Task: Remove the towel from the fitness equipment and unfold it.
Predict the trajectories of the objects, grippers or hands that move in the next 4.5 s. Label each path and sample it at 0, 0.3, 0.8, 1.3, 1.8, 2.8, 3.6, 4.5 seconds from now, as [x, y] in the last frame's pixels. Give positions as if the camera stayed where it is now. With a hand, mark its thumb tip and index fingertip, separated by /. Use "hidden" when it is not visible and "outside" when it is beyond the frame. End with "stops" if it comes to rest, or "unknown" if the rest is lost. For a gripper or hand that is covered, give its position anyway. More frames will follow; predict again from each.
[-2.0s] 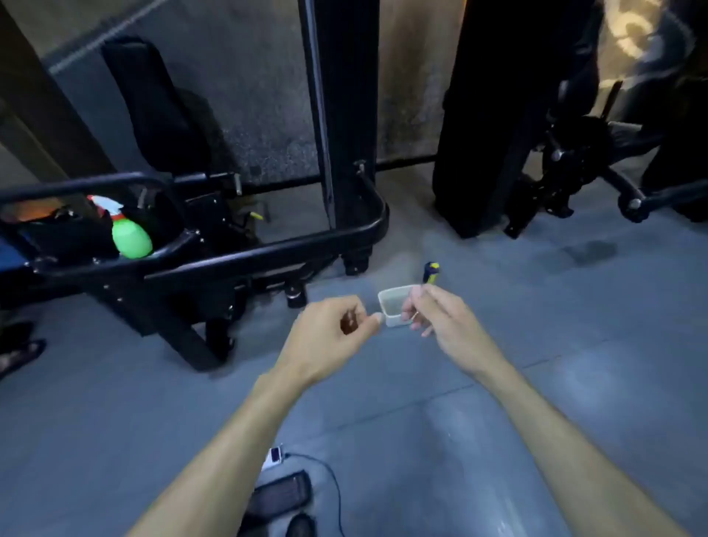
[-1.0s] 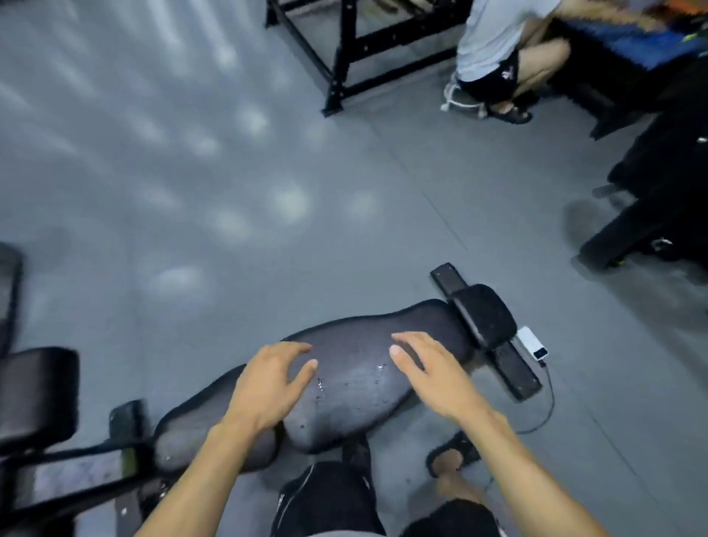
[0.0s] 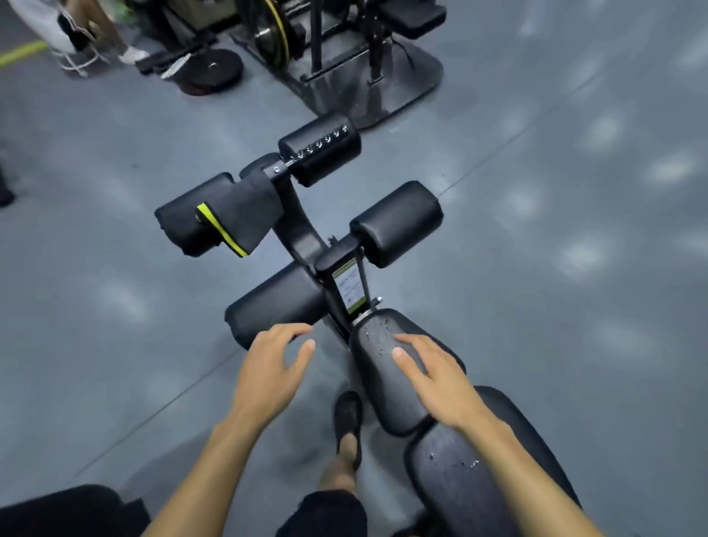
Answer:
dark gray towel with yellow stripe: [241, 213] [241, 213] [243, 206] [249, 215] [255, 232] [386, 435] [329, 449] [321, 438]
left hand: [309, 343]/[310, 331] [215, 248]/[215, 243] [227, 227]/[225, 228] [230, 226]/[231, 240] [234, 253]/[215, 234] [359, 452]/[367, 452] [325, 438]/[320, 442] [310, 433]/[300, 435]
right hand: [396, 349]/[393, 337] [283, 232]/[283, 227] [261, 202]/[272, 191] [263, 203]/[261, 209] [276, 227]/[290, 219] [382, 470]/[410, 403] [325, 454]/[342, 409] [320, 439]/[328, 435]

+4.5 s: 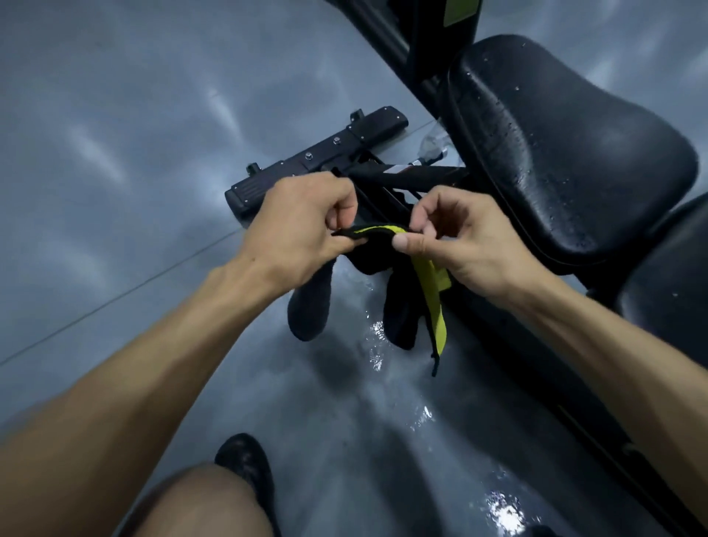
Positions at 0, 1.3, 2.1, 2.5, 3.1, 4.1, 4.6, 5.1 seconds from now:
dark gray towel with yellow stripe: [387, 266] outside [546, 326] [518, 194] [544, 175] [476, 209] [453, 201] [419, 303]
right hand: [394, 243]/[416, 234] outside [682, 236]/[641, 214] [668, 49]/[629, 46] outside [558, 202]/[565, 198] [545, 261]/[554, 256] [464, 220]/[482, 209]

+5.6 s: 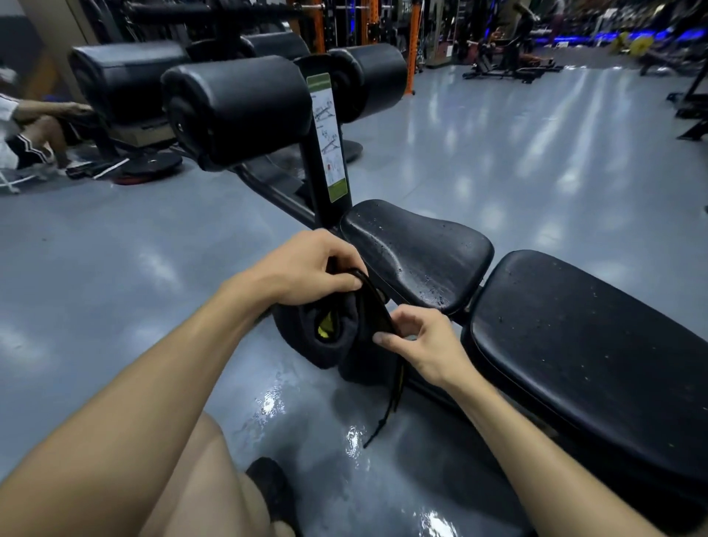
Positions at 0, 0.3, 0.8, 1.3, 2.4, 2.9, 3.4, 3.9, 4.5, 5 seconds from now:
dark gray towel with yellow stripe: [348, 327] [338, 320] [319, 315] [318, 345] [337, 324] [348, 322] [360, 326] [372, 323] [379, 311] [354, 298]
left hand: [358, 282]/[366, 280] [326, 258]/[333, 256] [278, 249]/[284, 247] [270, 269]/[270, 262] [326, 253]/[331, 224] [340, 229]/[355, 213] [358, 253]/[351, 246] [368, 257]/[368, 255] [342, 301]/[326, 270] [312, 248]/[315, 232]
right hand: [376, 338]/[384, 336] [379, 336]/[378, 335] [377, 364]/[383, 357] [385, 296]/[391, 293] [332, 265]/[344, 269] [350, 245]/[361, 240] [372, 248]/[385, 254] [383, 254]/[391, 259] [388, 239]/[387, 238] [404, 247]/[400, 245]

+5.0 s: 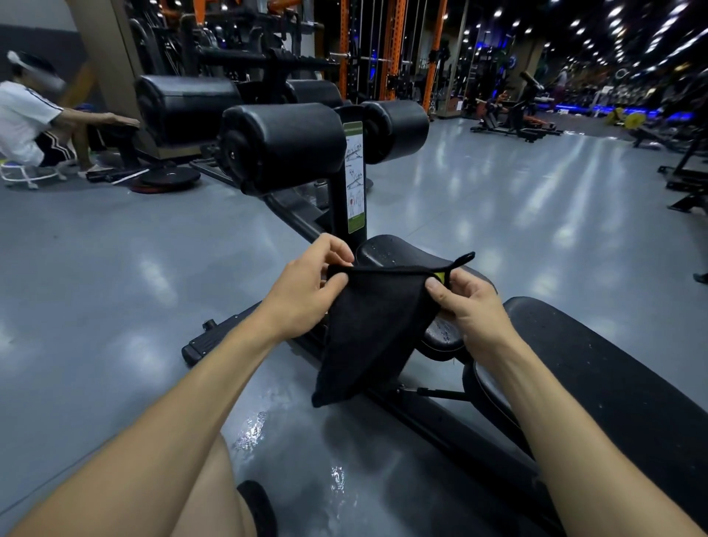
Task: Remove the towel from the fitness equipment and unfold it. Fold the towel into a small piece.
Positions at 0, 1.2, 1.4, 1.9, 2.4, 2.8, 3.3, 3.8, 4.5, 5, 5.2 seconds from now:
dark gray towel with yellow stripe: [376, 323] [398, 329] [422, 324] [404, 331] [375, 301] [396, 285] [427, 297] [450, 304] [413, 281] [413, 287] [414, 287]
left hand: [344, 275]/[350, 261] [361, 275]/[371, 279] [382, 304]/[388, 296] [357, 303]/[381, 300] [354, 271]/[364, 270] [378, 264]/[374, 266] [415, 258]/[422, 251] [427, 278]/[429, 281] [412, 262]/[413, 243] [402, 266]/[396, 253] [405, 266]/[404, 254]
right hand: [425, 282]/[420, 280] [441, 287]/[442, 299] [459, 286]/[459, 286] [442, 297]/[439, 293] [400, 299]/[409, 280] [419, 271]/[428, 280] [446, 286]/[429, 287] [465, 293]/[451, 293] [431, 276]/[438, 240] [428, 271]/[452, 269] [434, 270]/[456, 270]

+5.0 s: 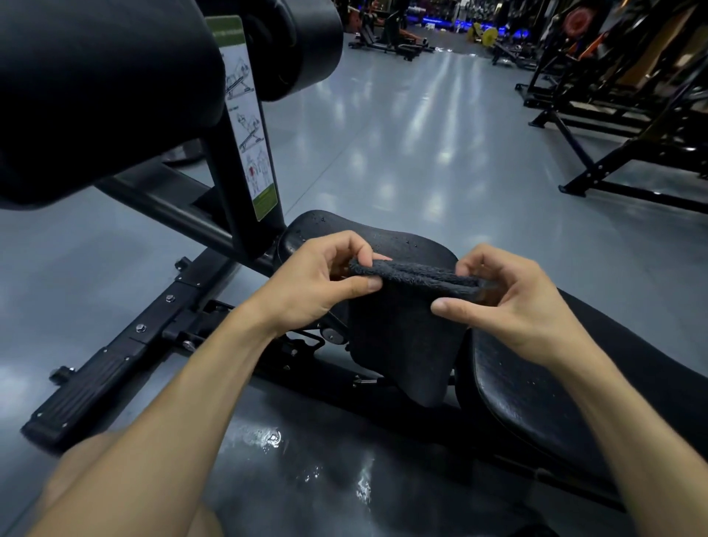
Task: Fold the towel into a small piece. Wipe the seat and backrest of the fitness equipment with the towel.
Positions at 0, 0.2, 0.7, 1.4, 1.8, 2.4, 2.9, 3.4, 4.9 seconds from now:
dark gray towel with yellow stripe: [407, 327] [411, 329] [411, 390] [438, 329] [429, 309] [408, 307] [402, 309] [418, 313] [396, 248]
left hand: [376, 288]/[364, 270] [384, 291]/[379, 270] [407, 312]/[409, 300] [362, 270]/[361, 258] [335, 268]/[334, 257] [313, 274]/[313, 268] [310, 281]/[314, 276] [351, 294]/[361, 288] [338, 290]/[353, 284]
right hand: [435, 305]/[462, 287] [448, 305]/[467, 287] [431, 367]/[410, 348] [401, 350]/[431, 301] [387, 307]/[421, 264] [365, 298]/[396, 258] [359, 315]/[384, 266] [382, 333]/[400, 278] [368, 255]/[381, 227]

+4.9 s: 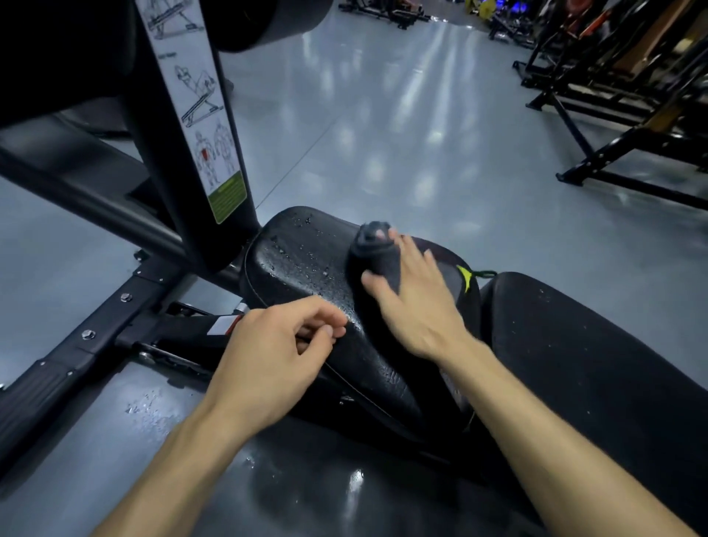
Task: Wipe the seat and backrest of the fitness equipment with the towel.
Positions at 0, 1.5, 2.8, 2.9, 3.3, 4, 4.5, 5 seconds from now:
dark gray towel with yellow stripe: [404, 266] [392, 248] [291, 246] [286, 261] [321, 205] [311, 250] [407, 253] [438, 268]
left hand: [327, 330]/[348, 325] [265, 315]/[285, 312] [155, 250]/[197, 255] [160, 246]/[198, 252] [157, 243]/[195, 249] [189, 238]/[224, 242] [242, 267]/[262, 264] [254, 269]/[269, 267]
right hand: [367, 276]/[383, 234] [358, 239]/[367, 238] [246, 261]/[259, 203] [243, 304]/[245, 232] [294, 199]/[307, 216] [280, 272]/[281, 222] [382, 252]/[379, 227] [419, 272]/[420, 250]

